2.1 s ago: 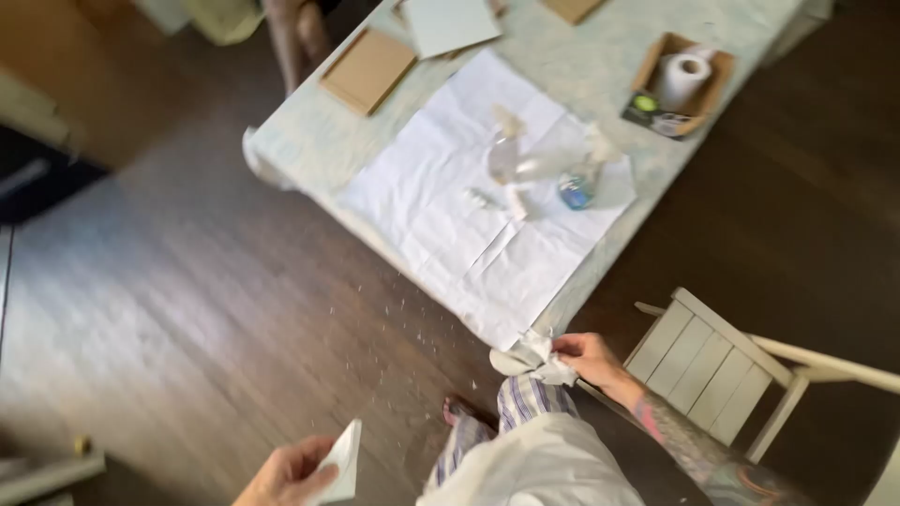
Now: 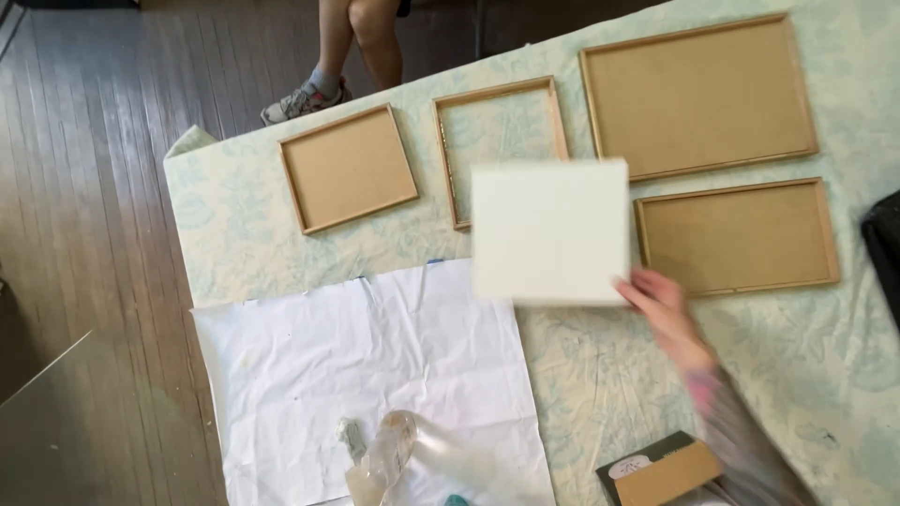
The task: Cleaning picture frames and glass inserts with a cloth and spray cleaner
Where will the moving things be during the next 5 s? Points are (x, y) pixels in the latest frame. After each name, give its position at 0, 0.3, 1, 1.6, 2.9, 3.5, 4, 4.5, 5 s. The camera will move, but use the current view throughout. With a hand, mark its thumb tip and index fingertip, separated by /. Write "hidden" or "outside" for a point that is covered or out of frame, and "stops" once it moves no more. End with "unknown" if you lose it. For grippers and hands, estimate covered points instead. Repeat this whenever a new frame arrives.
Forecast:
square gold wooden picture frame: (502, 148) (502, 148) (531, 158) (495, 305) (480, 312) (445, 318) (483, 316) (514, 300) (516, 235)
square clear glass pane: hidden (134, 383) (180, 387) (316, 329) (361, 336) (417, 331) (471, 320) (514, 301) (516, 235)
square white and brown backing board: (550, 232) (579, 344) stops
white wiping tissue: hidden (125, 478) (219, 412) (332, 334) (370, 335) (421, 336) (435, 329) (445, 323) (454, 263)
right hand: (611, 282)/(622, 267) (653, 379)/(649, 375) (591, 173)/(596, 152) (547, 346)/(561, 312) (512, 358)/(530, 325) (452, 383)/(464, 335) (522, 349)/(538, 315) (581, 311)/(584, 295) (585, 234)/(586, 222)

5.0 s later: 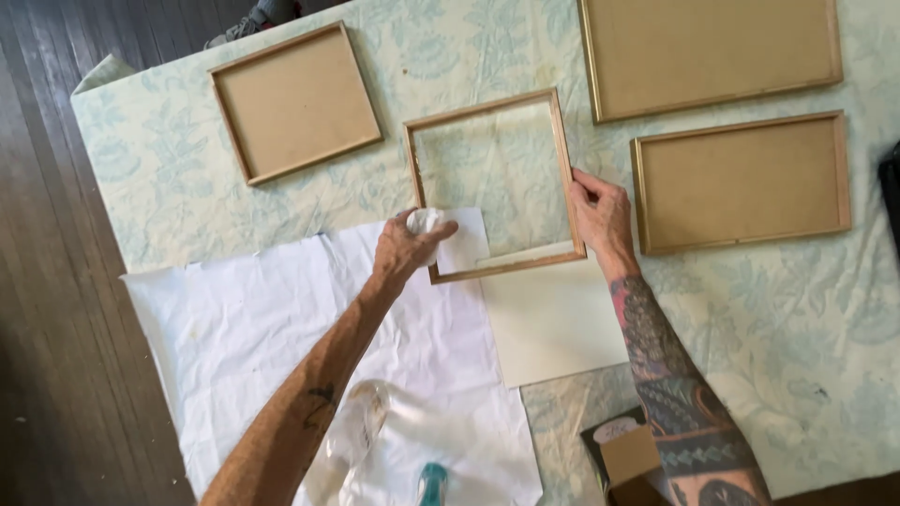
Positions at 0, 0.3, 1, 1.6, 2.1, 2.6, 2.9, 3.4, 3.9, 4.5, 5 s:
square gold wooden picture frame: (495, 187) (490, 152) (493, 151) (491, 158) stops
square clear glass pane: (495, 187) (490, 152) (493, 151) (491, 158) stops
white wiping tissue: (425, 221) (427, 189) (435, 197) (433, 202) (534, 190) (563, 144) (564, 141) (556, 104) (552, 86) (540, 89) (556, 199)
left hand: (453, 223)/(425, 216) (461, 187)/(422, 180) (471, 203)/(426, 188) (476, 204)/(440, 198) (499, 206)/(482, 191) (430, 224)/(422, 200) (428, 227)/(423, 197) (430, 227)/(425, 199) (424, 229)/(434, 217) (428, 228)/(430, 197) (433, 232)/(425, 201)
right hand: (574, 184)/(574, 170) (565, 148)/(563, 140) (562, 162)/(565, 146) (567, 171)/(566, 156) (551, 197)/(559, 184) (563, 152)/(566, 146) (565, 153)/(564, 149) (558, 111)/(556, 104) (544, 119)/(534, 102) (556, 102)/(547, 93) (566, 215)/(560, 213)

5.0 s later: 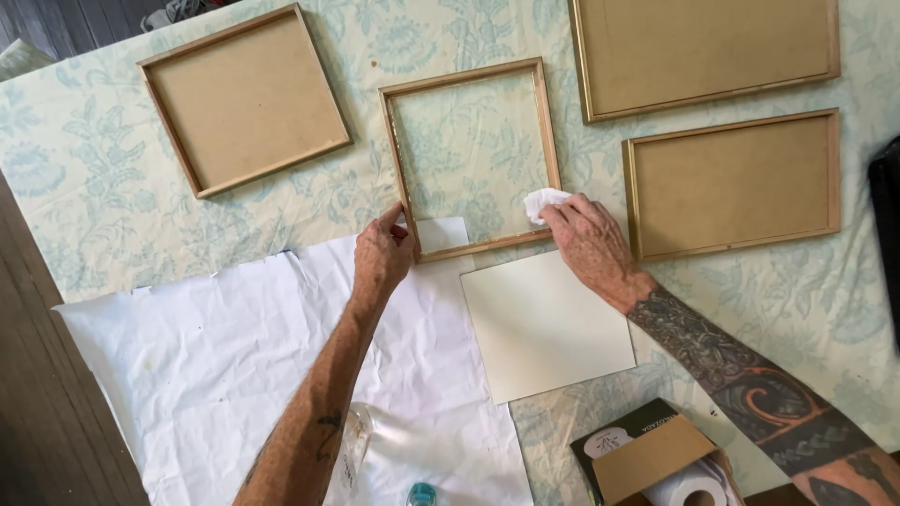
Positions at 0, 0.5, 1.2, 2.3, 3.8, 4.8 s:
square gold wooden picture frame: (472, 160) (472, 159) (467, 156) (488, 176) stops
square clear glass pane: (472, 160) (472, 159) (467, 156) (487, 172) stops
square white and brown backing board: (548, 325) (548, 325) (548, 325) (547, 321) (546, 488) outside
white wiping tissue: (544, 205) (542, 102) (517, 79) (618, 324) hidden outside
left hand: (410, 242)/(401, 206) (409, 243)/(401, 207) (394, 243)/(410, 225) (492, 357)/(461, 328) outside/(536, 488) outside
right hand: (555, 223)/(549, 221) (548, 127)/(539, 120) (526, 93)/(522, 84) (601, 296)/(613, 285) outside outside

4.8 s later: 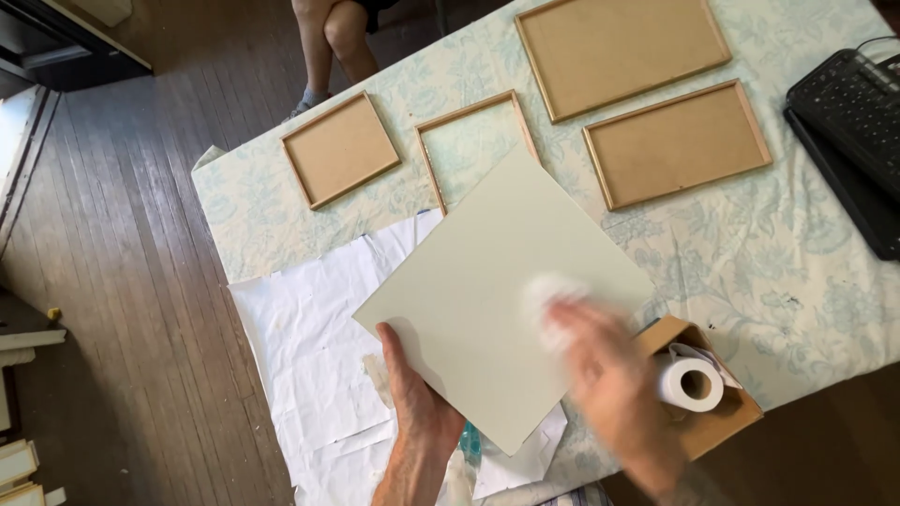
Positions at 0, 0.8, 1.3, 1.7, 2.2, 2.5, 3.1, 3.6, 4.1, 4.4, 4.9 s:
square white and brown backing board: (503, 299) (512, 293) (536, 221) (488, 144) (476, 149) stops
white wiping tissue: (554, 309) (633, 162) (635, 288) (563, 172) (551, 170) (537, 169) (547, 177) (549, 175) (547, 164) (562, 192) (561, 203)
left hand: (378, 327)/(430, 303) (438, 316)/(448, 300) (564, 284)/(585, 242) (463, 246)/(433, 217) (463, 234)/(437, 201) (462, 235)/(440, 200) (459, 236)/(448, 205) (456, 239)/(448, 214) (456, 241)/(449, 221) (455, 240)/(450, 223) (466, 232)/(452, 217)
right hand: (573, 336)/(559, 308) (642, 163)/(629, 135) (602, 248)/(592, 236) (532, 148)/(535, 131) (521, 158)/(523, 140) (515, 145)/(528, 128) (535, 155)/(514, 139) (537, 154)/(517, 130) (531, 146)/(532, 144) (545, 171)/(536, 167) (540, 192)/(528, 157)

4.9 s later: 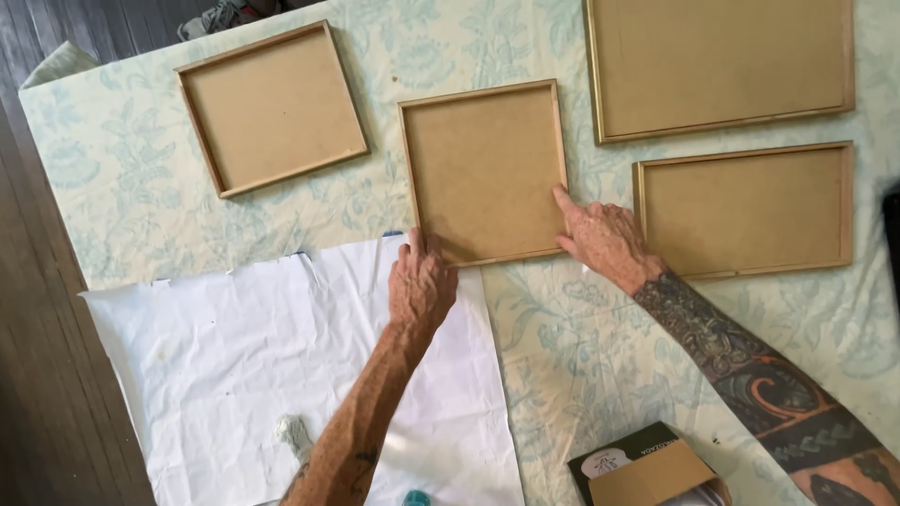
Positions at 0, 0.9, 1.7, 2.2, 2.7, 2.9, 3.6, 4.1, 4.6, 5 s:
square gold wooden picture frame: (487, 174) (497, 84) stops
square white and brown backing board: (487, 174) (499, 83) stops
white wiping tissue: (585, 267) (591, 208) (605, 324) (582, 375) stops
small gold picture frame: (271, 110) (271, 110) (271, 110) (290, 114) (308, 118) (308, 127) (220, 151) (260, 173) (269, 171) (263, 177)
small backing board with glass pane: (271, 110) (271, 110) (271, 110) (289, 115) (304, 117) (304, 104) (211, 155) (253, 175) (261, 173) (252, 180)
left hand: (449, 273)/(433, 247) (463, 186)/(411, 143) (160, 421)/(135, 385) (310, 186)/(313, 168) (327, 163)/(331, 160) (315, 155)/(320, 141) (153, 148)/(162, 141) (215, 195)/(210, 176) (234, 203)/(228, 195) (217, 208)/(218, 207)
right hand: (561, 243)/(556, 189) (575, 173)/(584, 136) (604, 340)/(591, 311) (573, 460)/(568, 422) unknown

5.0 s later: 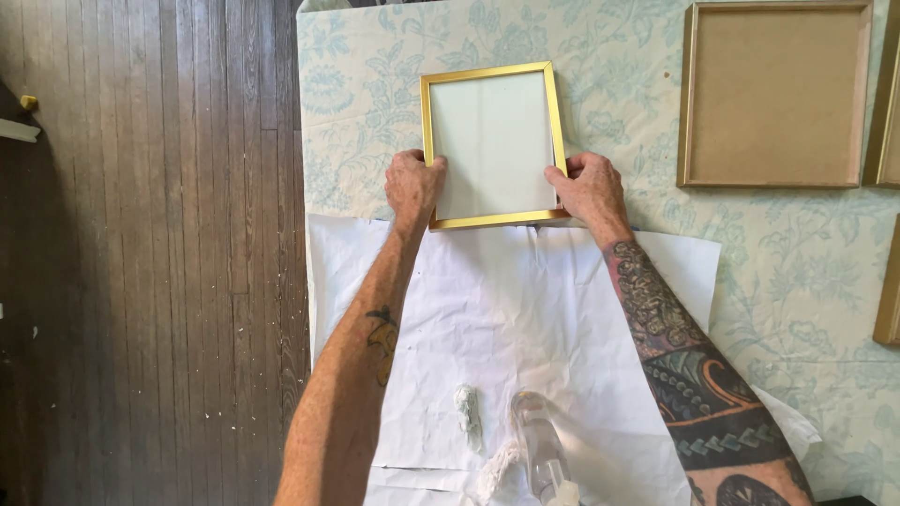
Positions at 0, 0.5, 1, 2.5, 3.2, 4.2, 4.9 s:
small gold picture frame: (494, 145) (499, 118) (483, 276) (471, 296) (462, 275) (471, 135) (458, 126)
small backing board with glass pane: (494, 145) (499, 118) (486, 275) (474, 292) (460, 289) (463, 283) (470, 265)
left hand: (438, 166)/(432, 165) (442, 132)/(440, 145) (435, 289)/(422, 277) (421, 237)/(403, 233) (395, 215)/(400, 230) (460, 335)/(417, 338) (407, 240)/(404, 221)
right hand: (551, 170)/(566, 168) (554, 139)/(567, 139) (545, 309)/(558, 291) (510, 222)/(530, 207) (519, 253)/(502, 220) (515, 159)/(527, 179) (506, 139)/(525, 161)

